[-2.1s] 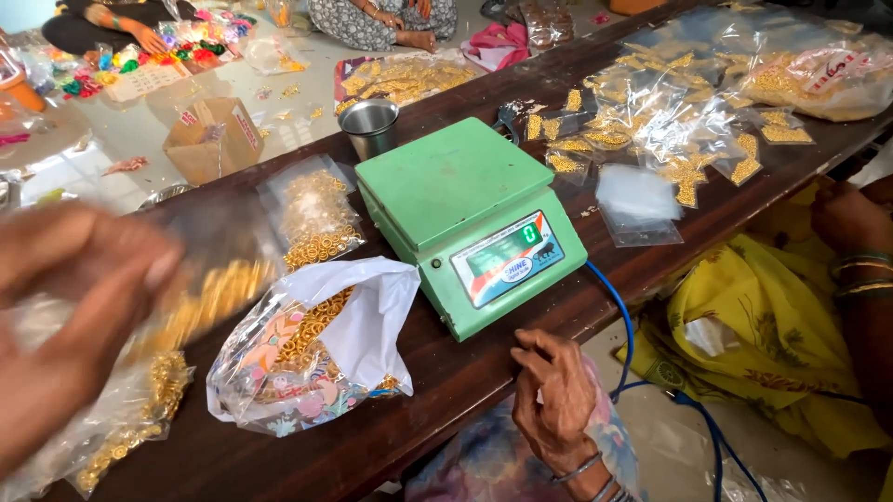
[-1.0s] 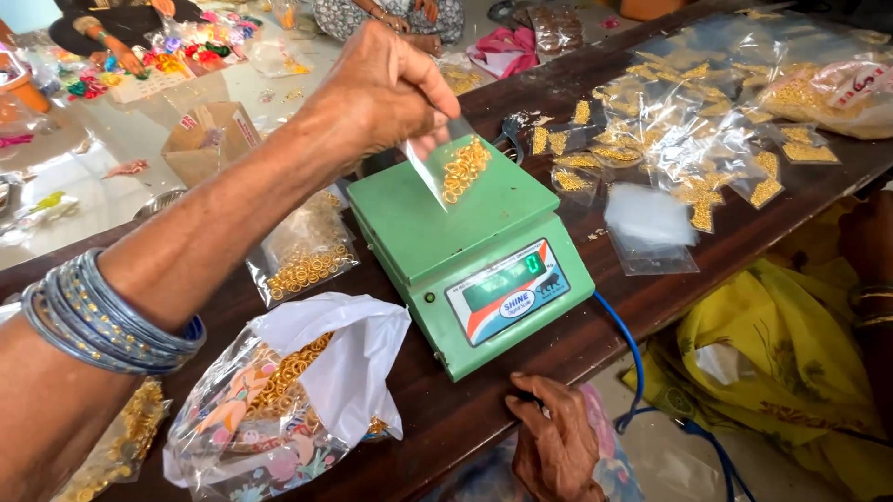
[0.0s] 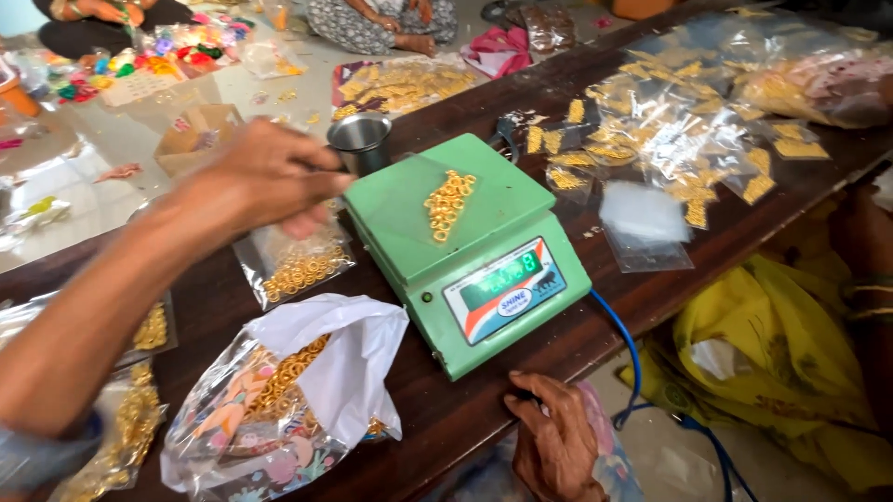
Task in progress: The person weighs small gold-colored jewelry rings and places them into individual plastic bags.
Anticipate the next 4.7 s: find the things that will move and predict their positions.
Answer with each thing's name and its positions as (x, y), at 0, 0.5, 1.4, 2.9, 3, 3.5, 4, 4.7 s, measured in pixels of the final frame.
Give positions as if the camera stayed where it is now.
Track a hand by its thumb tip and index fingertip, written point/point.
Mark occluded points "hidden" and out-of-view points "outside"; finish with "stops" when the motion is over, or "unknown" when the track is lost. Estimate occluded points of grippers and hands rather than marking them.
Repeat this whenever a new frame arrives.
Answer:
small clear bag of gold rings: (441, 204) (441, 204) (441, 204) (441, 204) (441, 204) (440, 208) (46, 312) outside
left hand: (345, 180)/(340, 184) (173, 234)/(181, 222) (215, 253)/(223, 243) (407, 194)/(362, 218) (411, 185)/(369, 210) (397, 191)/(386, 191) (10, 251)/(29, 252) (97, 491)/outside
right hand: (528, 404)/(514, 396) (525, 404)/(518, 397) (518, 426)/(507, 417) (288, 376)/(286, 363) (287, 374)/(275, 370) (297, 395)/(288, 378) (291, 418)/(256, 398) (29, 492)/(20, 478)

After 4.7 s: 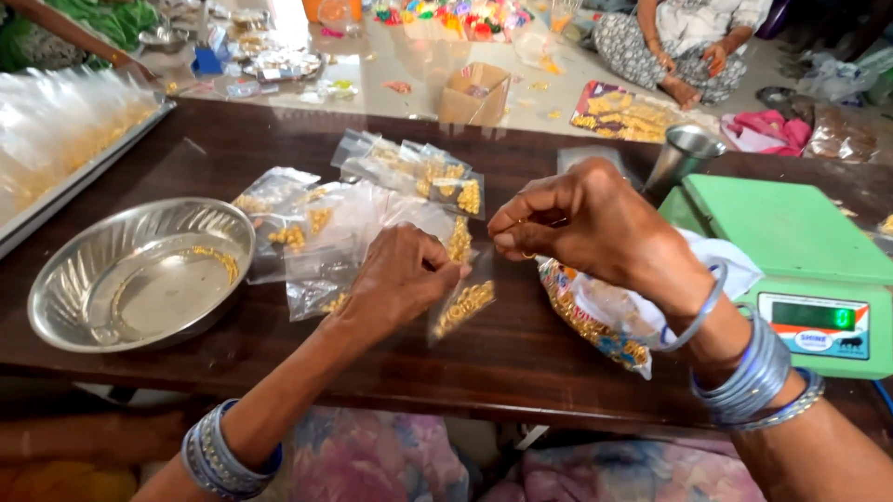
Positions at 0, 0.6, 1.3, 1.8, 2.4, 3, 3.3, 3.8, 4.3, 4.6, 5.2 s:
small clear bag of gold rings: (463, 300) (470, 303) (451, 265) (735, 173) (742, 215) (742, 215) (742, 215) (728, 206) (613, 140) (609, 148) (609, 148)
left hand: (460, 272)/(425, 287) (438, 297)/(447, 287) (431, 244)/(435, 243) (714, 141)/(723, 132) (704, 186)/(678, 185) (660, 152)/(638, 159) (690, 155)/(654, 168) (683, 179)/(663, 172) (590, 101)/(607, 101) (556, 107)/(591, 115) (562, 118)/(577, 120)
right hand: (504, 240)/(494, 230) (473, 281)/(462, 280) (567, 314)/(546, 296) outside outside outside outside outside (801, 378)/(796, 349) (690, 320)/(649, 269) (698, 316)/(649, 275)

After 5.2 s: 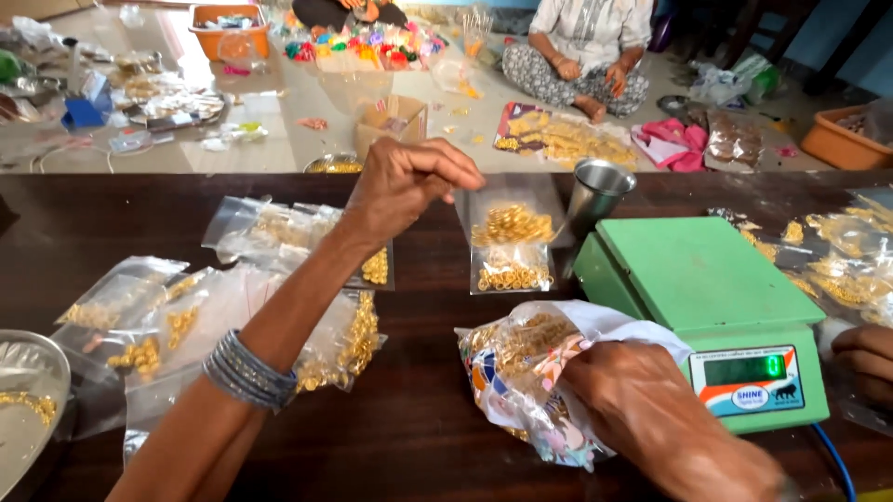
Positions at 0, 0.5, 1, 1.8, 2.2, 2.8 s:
small clear bag of gold rings: (509, 212) (543, 234) (556, 233) (557, 234) (522, 234) (522, 282)
left hand: (457, 178)/(472, 182) (496, 176)/(519, 177) (543, 215)/(547, 191) (549, 217)/(544, 194) (507, 226)/(502, 218) (503, 265)/(534, 250)
right hand: (627, 403)/(569, 359) (609, 211)/(605, 204) (642, 205)/(619, 208) (605, 235)/(603, 226) (685, 289)/(681, 287) (597, 470)/(564, 418)

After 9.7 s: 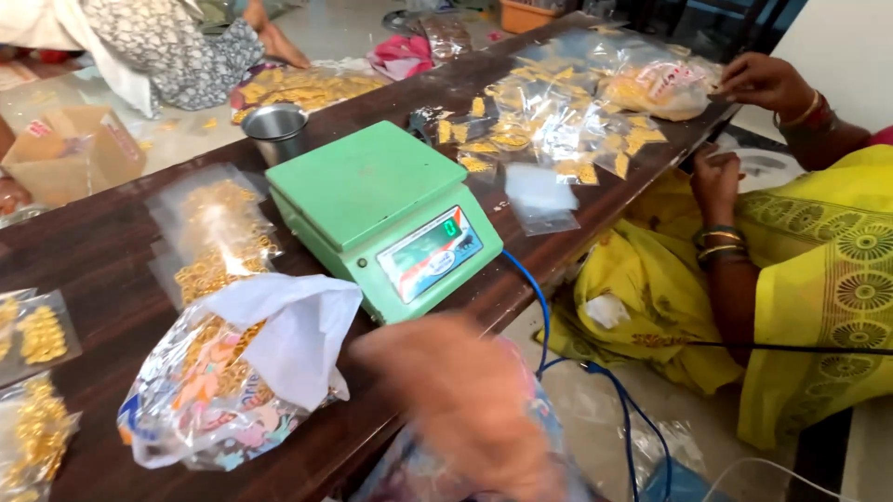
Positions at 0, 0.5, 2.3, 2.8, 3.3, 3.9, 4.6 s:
bunch of empty clear plastic bags: (539, 188) (539, 188) (528, 199) (546, 207) (574, 277) (509, 351) (552, 351)
right hand: (399, 361)/(377, 337) (528, 201)/(561, 199) (544, 224)/(539, 216) (592, 222)/(586, 213) (612, 288)/(584, 295) (612, 329)/(596, 310) (568, 368)/(563, 360)

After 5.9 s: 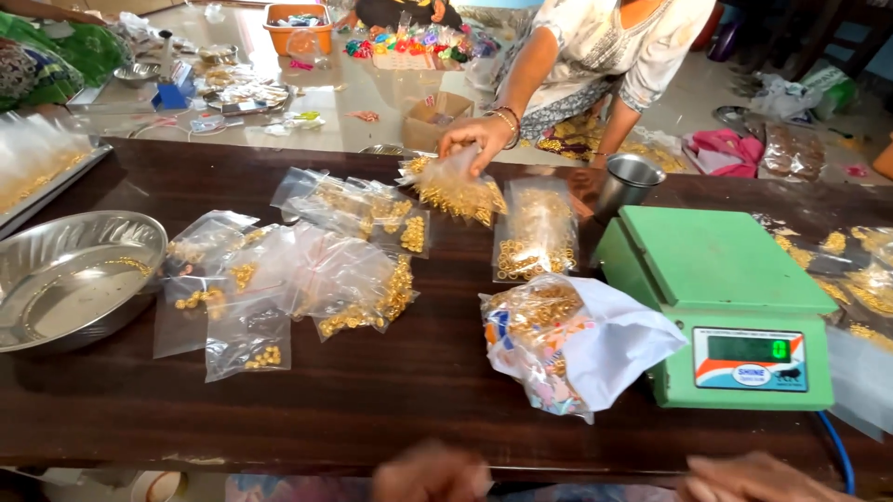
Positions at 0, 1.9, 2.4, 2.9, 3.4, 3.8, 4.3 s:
fanned bunch of clear packets of gold pieces: (460, 190) (476, 184) (472, 191) (467, 195) (456, 195) (462, 197) (466, 212)
right hand: (751, 463)/(752, 438) (489, 152)/(515, 165) (495, 146)/(515, 157) (486, 144)/(497, 172) (469, 169)/(472, 160) (474, 180)/(461, 154) (467, 169)/(459, 164)

